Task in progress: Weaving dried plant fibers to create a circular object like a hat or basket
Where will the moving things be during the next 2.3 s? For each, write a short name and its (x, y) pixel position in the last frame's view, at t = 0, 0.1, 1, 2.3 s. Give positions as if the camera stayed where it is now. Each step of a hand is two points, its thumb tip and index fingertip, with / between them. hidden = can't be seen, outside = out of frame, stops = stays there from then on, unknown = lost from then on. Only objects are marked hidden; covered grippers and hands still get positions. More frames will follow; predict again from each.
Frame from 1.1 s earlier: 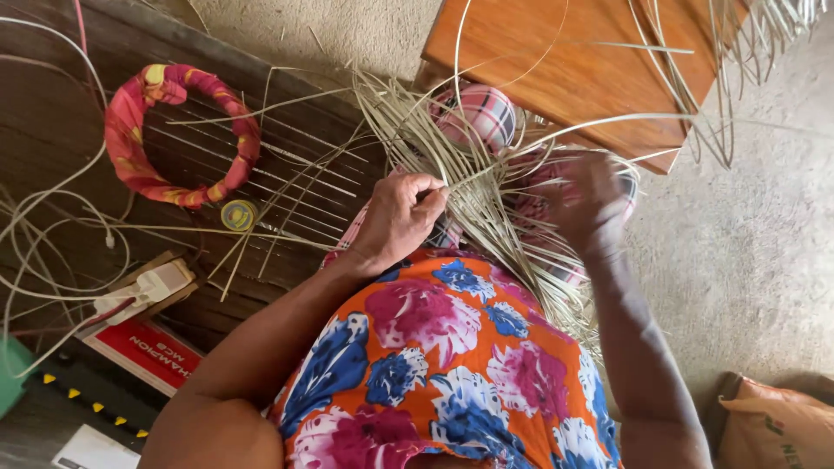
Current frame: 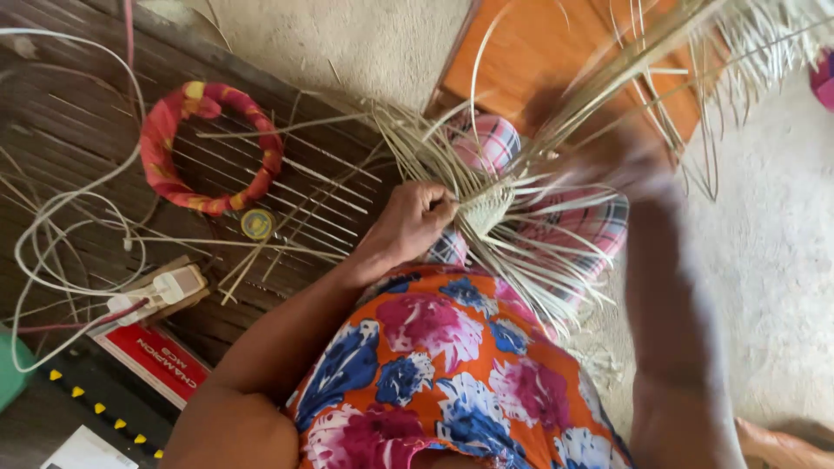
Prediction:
partly woven straw piece with loose fibers: (486, 207) (481, 198) (468, 221) (467, 225)
left hand: (450, 205)/(450, 222) (447, 208)/(455, 217) (446, 215)/(447, 229) (461, 217)/(467, 213)
right hand: (590, 121)/(564, 100) (482, 193)/(477, 173) (460, 222)/(455, 215) (468, 198)/(461, 195)

